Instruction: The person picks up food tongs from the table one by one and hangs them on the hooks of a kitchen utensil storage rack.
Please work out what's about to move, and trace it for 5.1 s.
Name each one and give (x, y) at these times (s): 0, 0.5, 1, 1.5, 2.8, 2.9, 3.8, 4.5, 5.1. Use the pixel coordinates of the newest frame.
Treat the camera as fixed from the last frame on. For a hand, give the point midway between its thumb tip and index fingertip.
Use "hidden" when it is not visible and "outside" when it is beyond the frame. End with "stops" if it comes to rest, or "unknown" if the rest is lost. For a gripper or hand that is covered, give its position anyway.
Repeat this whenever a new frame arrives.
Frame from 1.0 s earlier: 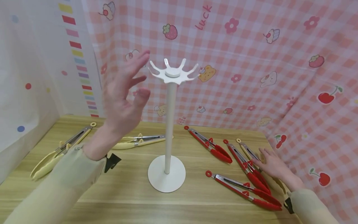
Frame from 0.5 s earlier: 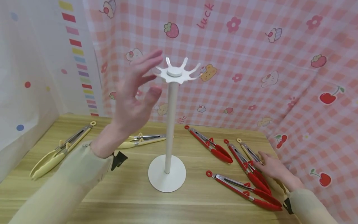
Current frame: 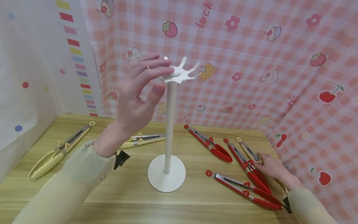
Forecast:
yellow food tongs: (255, 158) (257, 160) (257, 160) (255, 159) (254, 149) (253, 149) (234, 140) (226, 139) (221, 138)
right hand: (252, 156) (253, 160) (252, 160) (252, 160) (247, 147) (246, 146) (229, 138) (221, 137) (217, 137)

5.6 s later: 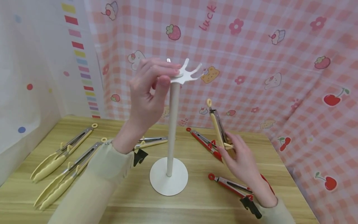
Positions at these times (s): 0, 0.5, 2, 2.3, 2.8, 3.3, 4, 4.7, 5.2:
yellow food tongs: (222, 139) (220, 137) (217, 127) (218, 126) (215, 124) (214, 123) (213, 123) (211, 124) (208, 125)
right hand: (218, 138) (215, 138) (212, 129) (213, 128) (211, 127) (210, 127) (209, 126) (207, 128) (205, 128)

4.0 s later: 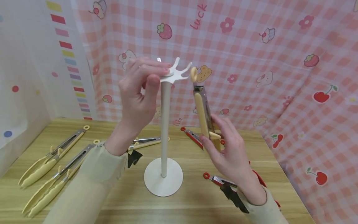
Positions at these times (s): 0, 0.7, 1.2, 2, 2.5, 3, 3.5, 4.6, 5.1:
yellow food tongs: (205, 122) (203, 123) (201, 124) (196, 125) (189, 125) (183, 124) (179, 123) stops
right hand: (202, 125) (200, 127) (198, 127) (192, 128) (186, 129) (178, 130) (174, 131) (172, 128) (172, 128)

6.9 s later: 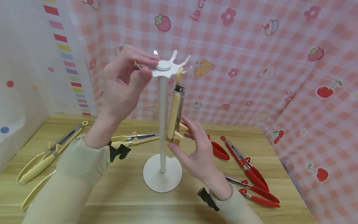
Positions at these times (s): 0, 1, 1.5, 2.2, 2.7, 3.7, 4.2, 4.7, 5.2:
white utensil rack: (163, 126) (162, 124) (164, 121) (165, 119) stops
yellow food tongs: (175, 118) (181, 105) stops
red food tongs: (244, 188) (244, 188) (244, 188) (244, 188) (244, 188) (244, 188) (229, 182) (228, 181) (226, 178)
left hand: (153, 69) (154, 69) (163, 70) (172, 68) (177, 69) (166, 66) (166, 68) stops
right hand: (175, 130) (198, 142) (202, 143) (208, 150) (210, 158) (217, 164) (218, 175) (221, 180) (220, 176)

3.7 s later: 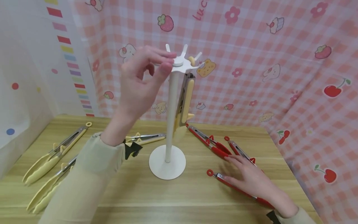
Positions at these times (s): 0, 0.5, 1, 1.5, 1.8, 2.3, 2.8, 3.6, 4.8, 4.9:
red food tongs: (238, 187) (235, 184) (234, 183) (231, 180) (227, 177) (219, 166) (217, 156) (211, 144) (208, 133) (208, 132)
right hand: (221, 165) (222, 176) (226, 181) (224, 177) (219, 171) (211, 159) (210, 147) (211, 135) (207, 123) (208, 121)

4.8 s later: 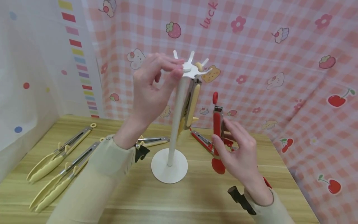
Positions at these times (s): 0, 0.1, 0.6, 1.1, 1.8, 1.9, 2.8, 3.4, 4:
red food tongs: (219, 134) (219, 133) (218, 126) (217, 122) (215, 119) (215, 119) (212, 118) (210, 120) (207, 122)
right hand: (212, 127) (212, 125) (211, 117) (210, 112) (209, 109) (209, 109) (205, 108) (203, 110) (201, 112)

